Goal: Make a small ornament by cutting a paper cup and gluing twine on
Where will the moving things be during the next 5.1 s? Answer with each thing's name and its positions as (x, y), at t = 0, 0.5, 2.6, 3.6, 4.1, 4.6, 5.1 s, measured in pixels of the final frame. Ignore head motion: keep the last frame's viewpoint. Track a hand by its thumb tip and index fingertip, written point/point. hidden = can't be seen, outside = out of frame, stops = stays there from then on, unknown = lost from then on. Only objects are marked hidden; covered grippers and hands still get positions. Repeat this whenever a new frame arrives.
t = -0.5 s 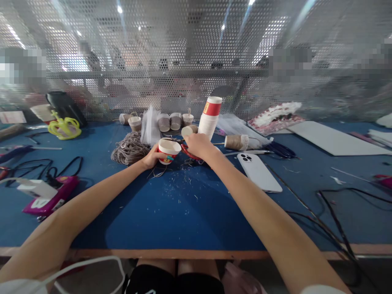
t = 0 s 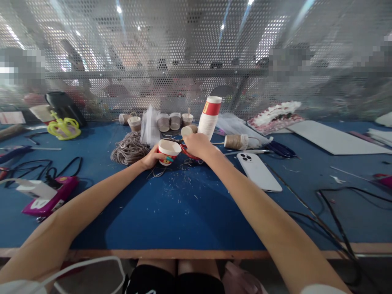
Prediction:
left hand: (166, 158)/(172, 145) (165, 159)/(174, 147) (165, 158)/(172, 146) (160, 158)/(172, 149) (161, 159)/(174, 151) (161, 160)/(173, 152) (162, 160)/(172, 154)

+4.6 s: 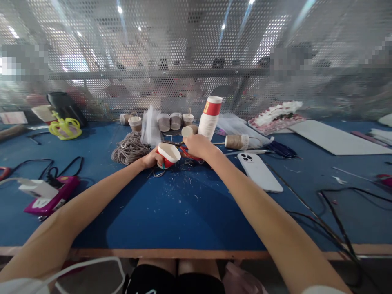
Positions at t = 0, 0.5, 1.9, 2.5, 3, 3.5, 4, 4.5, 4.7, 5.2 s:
red and white paper cup: (168, 155) (168, 155) (167, 146) (169, 151) (171, 152) stops
red-handled scissors: (183, 148) (182, 148) (185, 140) (186, 140) (187, 144) (186, 146) (185, 147) (184, 143) (186, 140) (185, 145)
left hand: (162, 160)/(173, 152) (162, 160)/(173, 154) (163, 155)/(173, 140) (174, 162)/(175, 145) (174, 162)/(177, 147) (173, 163)/(175, 149) (170, 165)/(175, 152) (169, 166)/(176, 153) (169, 164)/(177, 152) (167, 165)/(179, 151)

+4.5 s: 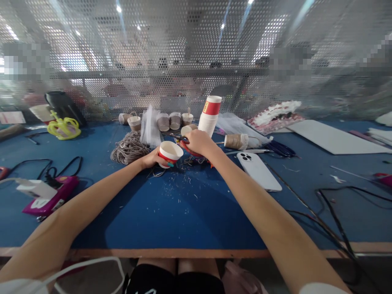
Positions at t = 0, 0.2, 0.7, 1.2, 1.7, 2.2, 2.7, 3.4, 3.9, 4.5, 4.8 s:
red-handled scissors: (184, 142) (186, 140) (185, 145) (183, 146) (182, 148) (181, 147) (181, 148) (180, 148) (189, 134) (186, 141) (184, 143)
left hand: (168, 166)/(176, 153) (168, 164)/(177, 151) (167, 164)/(178, 151) (167, 166)/(175, 154) (165, 167)/(175, 155) (165, 166)/(174, 157) (166, 169)/(176, 157) (166, 168)/(176, 158) (170, 160)/(177, 147) (166, 156)/(174, 146) (165, 153)/(173, 146)
right hand: (182, 141)/(185, 140) (183, 141)/(187, 138) (185, 145)/(185, 144) (186, 145)/(185, 146) (186, 146)/(183, 145) (184, 147)/(183, 146) (185, 146)/(183, 146) (184, 145)/(181, 145) (186, 133)/(190, 135) (186, 140)/(187, 138) (185, 143)/(186, 142)

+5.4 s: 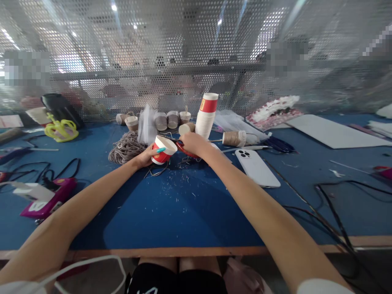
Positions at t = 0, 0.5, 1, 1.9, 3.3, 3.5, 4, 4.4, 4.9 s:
red and white paper cup: (164, 149) (165, 148) (161, 147) (158, 149) (154, 150) (153, 150) (155, 152) stops
left hand: (162, 151)/(169, 147) (158, 150)/(170, 146) (151, 134)/(167, 143) (153, 131)/(167, 143) (155, 135)/(162, 150) (159, 138)/(160, 154) (159, 140)/(164, 151) stops
right hand: (181, 143)/(180, 143) (180, 140)/(184, 139) (180, 140)/(182, 139) (176, 142)/(180, 138) (169, 139)/(178, 137) (172, 141)/(180, 137) (179, 141)/(178, 139) stops

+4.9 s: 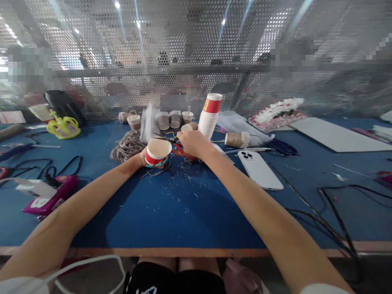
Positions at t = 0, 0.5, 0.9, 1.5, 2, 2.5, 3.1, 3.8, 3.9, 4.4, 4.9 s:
red and white paper cup: (158, 152) (157, 151) (160, 138) (158, 138) (162, 138) (170, 138) (175, 161) (172, 157) stops
red-handled scissors: (177, 146) (178, 140) (188, 132) (176, 143) (169, 141) stops
bundle of brown twine: (128, 148) (128, 148) (128, 148) (128, 148) (128, 148) (128, 148) (135, 151) (135, 151) (135, 151) (125, 144) (122, 142)
left hand: (159, 139)/(166, 152) (160, 138)/(166, 150) (154, 127)/(167, 134) (157, 139)/(164, 135) (168, 142)/(168, 133) (182, 148)/(180, 139) (145, 142)/(147, 135) unknown
right hand: (181, 141)/(179, 138) (178, 138)/(180, 137) (184, 134)/(185, 136) (178, 144)/(177, 141) (172, 127)/(171, 128) (163, 142)/(173, 130) (168, 163)/(184, 149) (183, 114)/(196, 103) (178, 96)/(189, 91) (137, 131)/(144, 118) (144, 115)/(146, 122)

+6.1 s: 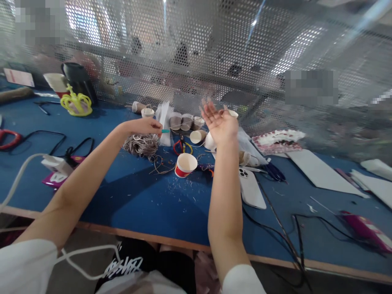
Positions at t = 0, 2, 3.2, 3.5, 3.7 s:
bundle of brown twine: (143, 143) (148, 130) (148, 132) (147, 137) (144, 140)
left hand: (163, 134)/(158, 139) (154, 112)/(153, 119) (157, 113)/(154, 120) (155, 127)/(154, 129) (151, 130)/(150, 130)
right hand: (224, 102)/(218, 108) (187, 103)/(174, 109) (162, 114)/(170, 126) (186, 108)/(191, 114) (205, 103)/(209, 107)

